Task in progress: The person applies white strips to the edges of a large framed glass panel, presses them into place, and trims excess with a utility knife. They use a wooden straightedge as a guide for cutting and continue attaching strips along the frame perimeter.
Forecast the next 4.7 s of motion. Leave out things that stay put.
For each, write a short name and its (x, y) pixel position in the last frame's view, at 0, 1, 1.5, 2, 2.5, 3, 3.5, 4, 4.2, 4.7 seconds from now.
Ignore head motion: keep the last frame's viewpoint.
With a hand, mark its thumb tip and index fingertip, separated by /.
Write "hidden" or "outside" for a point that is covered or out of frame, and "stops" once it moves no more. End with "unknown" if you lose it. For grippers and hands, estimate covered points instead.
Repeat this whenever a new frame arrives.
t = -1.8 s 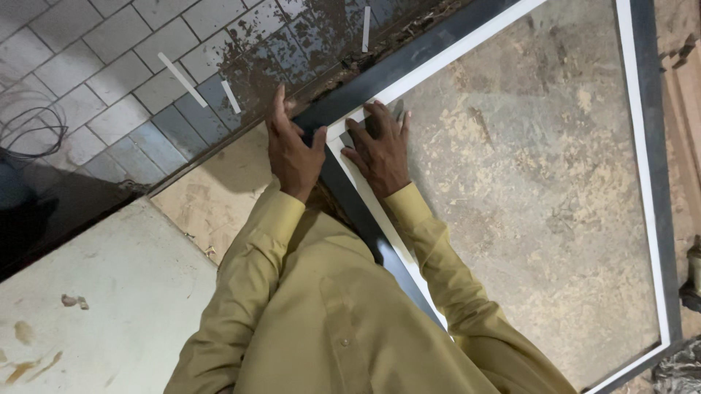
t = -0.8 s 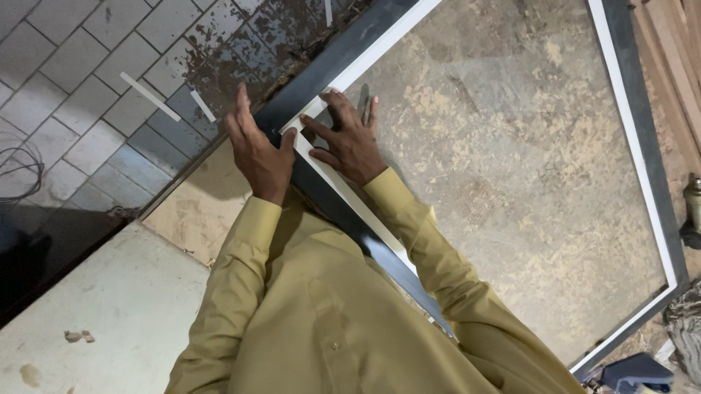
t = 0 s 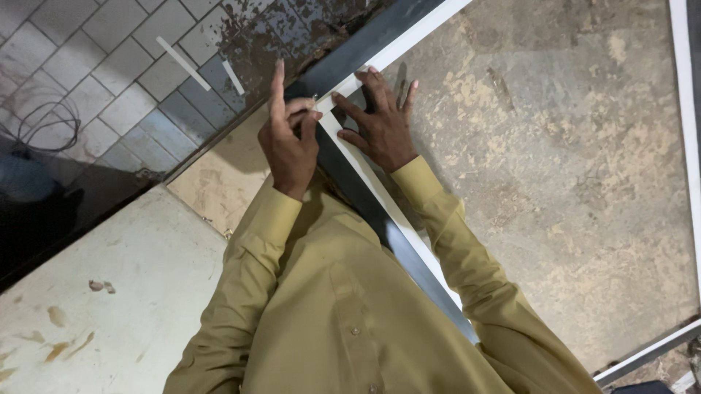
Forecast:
left hand: (311, 107)/(280, 67) (315, 113)/(266, 86) (316, 107)/(283, 80) (316, 110)/(350, 30) (323, 118)/(398, 65) (307, 114)/(400, 98) (321, 123)/(378, 35) (330, 119)/(405, 96) (312, 111)/(404, 96) (322, 129)/(390, 50)
right hand: (332, 130)/(330, 93) (331, 133)/(331, 96) (332, 134)/(332, 98) (331, 133)/(330, 98) (332, 136)/(330, 100) (330, 142)/(329, 110) (332, 141)/(328, 102) (332, 142)/(336, 105) (332, 143)/(332, 106) (333, 139)/(329, 102)

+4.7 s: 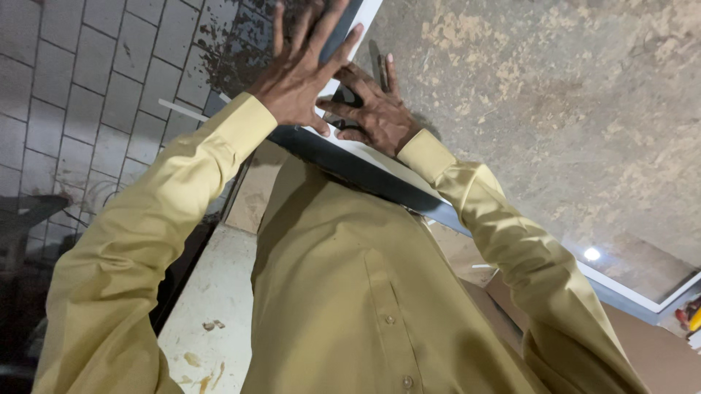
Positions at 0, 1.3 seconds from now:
left hand: (326, 132)/(354, 30) outside
right hand: (338, 139)/(320, 106) (377, 16)/outside

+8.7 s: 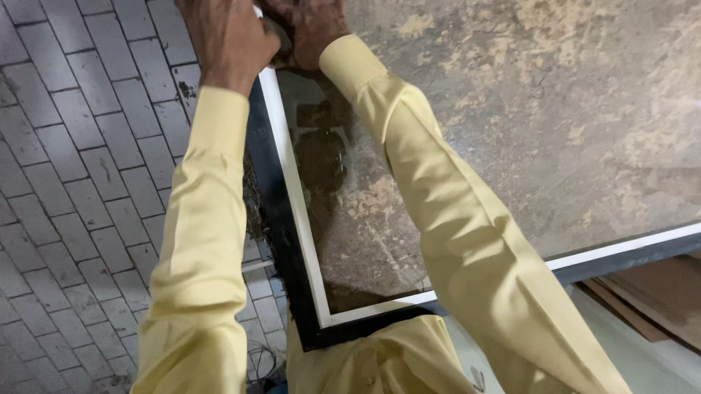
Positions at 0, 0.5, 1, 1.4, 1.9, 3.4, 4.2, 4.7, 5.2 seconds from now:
yellow utility knife: hidden hidden outside hidden hidden outside outside outside (695, 292)

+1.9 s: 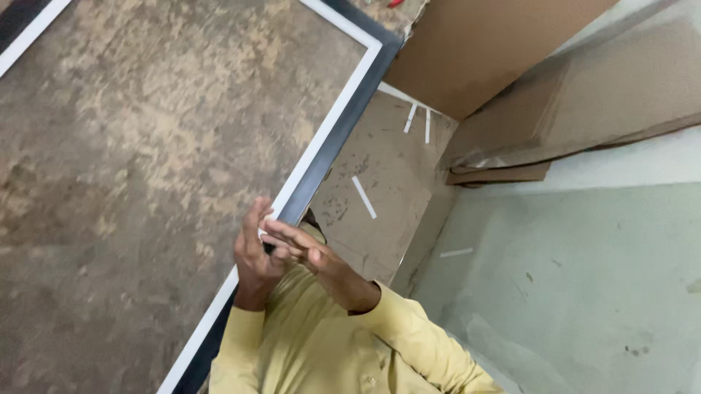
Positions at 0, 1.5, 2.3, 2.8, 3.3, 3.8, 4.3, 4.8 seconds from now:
yellow utility knife: hidden (377, 12) (372, 25) (369, 78) (361, 196) (344, 244) (310, 270) (302, 263)
left hand: (282, 234)/(273, 200) (378, 30)/(365, 29) (374, 38)/(358, 40) (368, 93)/(350, 95) (361, 192)/(343, 194) (348, 238)/(331, 243) (312, 267)/(298, 274) (305, 260)/(291, 265)
right hand: (312, 249)/(276, 221) outside outside (382, 91)/(365, 76) (377, 85)/(364, 74) (349, 159)/(333, 150) (308, 187)/(268, 174) (307, 196)/(263, 187)

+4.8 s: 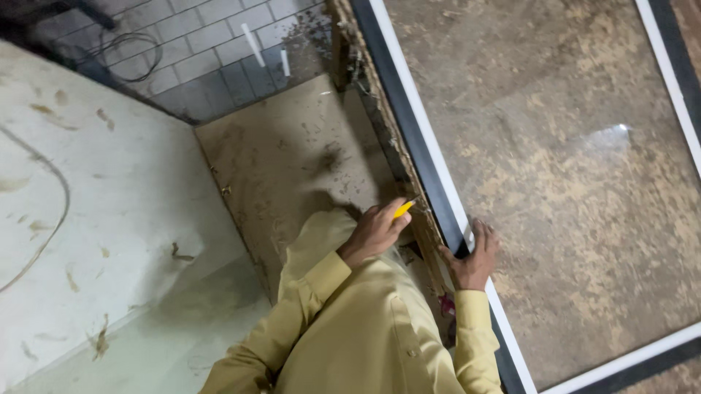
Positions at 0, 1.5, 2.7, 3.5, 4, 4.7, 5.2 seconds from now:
yellow utility knife: (403, 209) (303, 37) outside outside outside outside outside
left hand: (407, 214)/(405, 199) (308, 45)/(309, 26) outside outside outside outside outside
right hand: (440, 248)/(477, 222) (327, 53)/(338, 9) outside outside outside outside outside

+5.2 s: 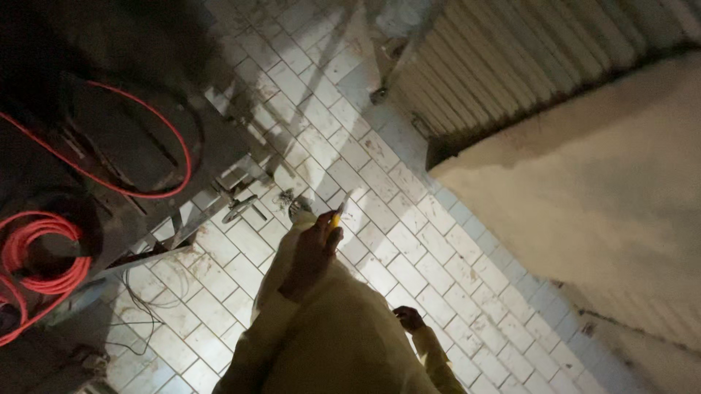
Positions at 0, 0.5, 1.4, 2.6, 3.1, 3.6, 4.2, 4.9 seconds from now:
yellow utility knife: (335, 220) (311, 113) outside outside outside outside (265, 12) (322, 197)
short wooden moulding piece: hidden hidden hidden hidden outside outside (201, 19) (281, 214)
left hand: (340, 229)/(337, 214) (317, 115)/(314, 109) outside outside outside outside outside/(245, 10) (310, 187)/(310, 181)
right hand: (393, 306)/(387, 301) (392, 207)/(383, 206) (382, 43)/(387, 41) outside outside outside outside/(255, 1) (328, 149)/(301, 175)

